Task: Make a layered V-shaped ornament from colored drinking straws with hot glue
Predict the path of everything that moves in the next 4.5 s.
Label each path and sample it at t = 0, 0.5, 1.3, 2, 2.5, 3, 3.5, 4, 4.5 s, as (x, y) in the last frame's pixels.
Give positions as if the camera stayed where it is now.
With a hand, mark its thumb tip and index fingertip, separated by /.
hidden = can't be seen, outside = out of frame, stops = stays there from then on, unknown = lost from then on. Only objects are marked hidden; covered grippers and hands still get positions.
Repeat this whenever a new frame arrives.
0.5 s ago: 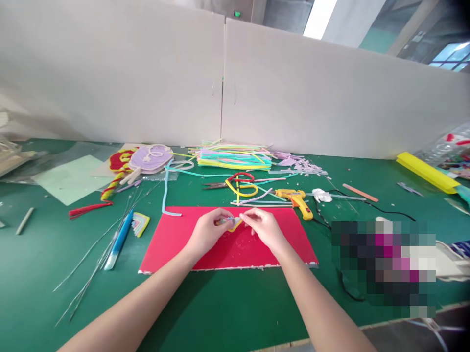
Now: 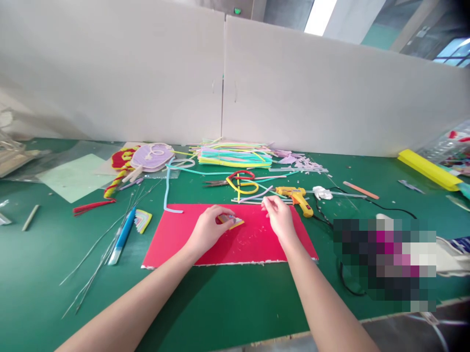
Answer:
light blue pipe cleaner: (167, 192) (167, 192) (167, 192) (167, 192) (165, 190) (195, 164) (260, 175) (279, 180) (262, 187)
left hand: (232, 217)/(232, 215) (213, 208)/(220, 207) (210, 212)/(218, 211) (211, 211)/(218, 210) (179, 214)/(188, 213) (204, 207)/(217, 202) (224, 207)/(226, 206) (212, 199)/(207, 216) (231, 220)/(233, 215)
right hand: (265, 198)/(264, 204) (265, 201)/(265, 208) (243, 177)/(247, 190) (252, 180)/(252, 181) (260, 193)/(256, 211) (254, 195)/(244, 203) (249, 201)/(243, 211) (260, 192)/(255, 195) (238, 206)/(236, 212)

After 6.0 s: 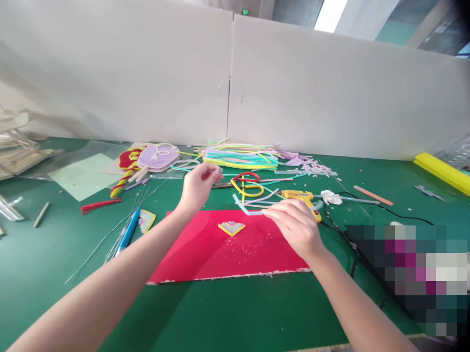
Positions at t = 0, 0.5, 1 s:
left hand: (219, 171)/(219, 173) (220, 214)/(216, 219) (241, 278)/(241, 232)
right hand: (274, 216)/(262, 214) (250, 229)/(243, 229) (249, 230)/(241, 231)

